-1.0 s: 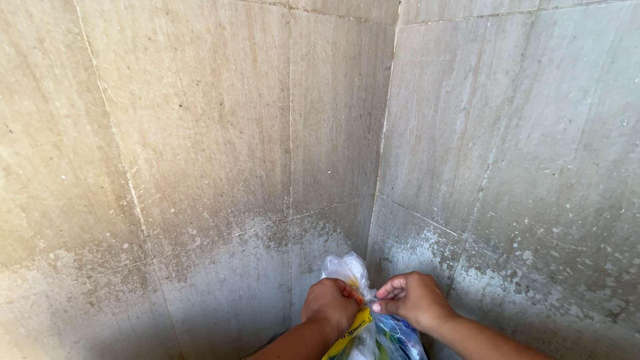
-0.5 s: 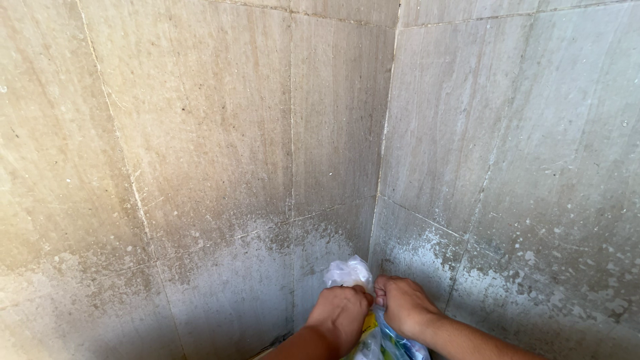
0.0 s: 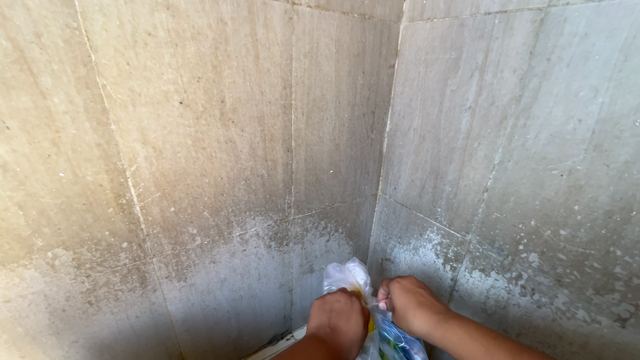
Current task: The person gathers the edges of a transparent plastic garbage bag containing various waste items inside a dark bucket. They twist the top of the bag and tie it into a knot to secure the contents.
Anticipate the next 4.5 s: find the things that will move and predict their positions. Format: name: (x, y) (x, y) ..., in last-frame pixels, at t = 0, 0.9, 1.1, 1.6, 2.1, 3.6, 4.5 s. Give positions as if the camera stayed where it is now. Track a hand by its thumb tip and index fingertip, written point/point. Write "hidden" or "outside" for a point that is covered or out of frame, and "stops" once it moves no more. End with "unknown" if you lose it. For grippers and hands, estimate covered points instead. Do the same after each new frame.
transparent plastic garbage bag with waste: (378, 330) (388, 338) (387, 336) (386, 341) (387, 337) (382, 319) (372, 310)
left hand: (355, 321)/(354, 317) (385, 298)/(386, 300) (385, 294)/(381, 295) (378, 289)/(365, 296) (375, 294)/(373, 289) (364, 302)/(361, 300) (370, 274)/(348, 274)
right hand: (389, 306)/(384, 304) (390, 291)/(386, 291) (386, 283)/(381, 282) (380, 286)/(373, 287) (382, 282)/(374, 286) (404, 293)/(391, 291) (367, 265)/(366, 274)

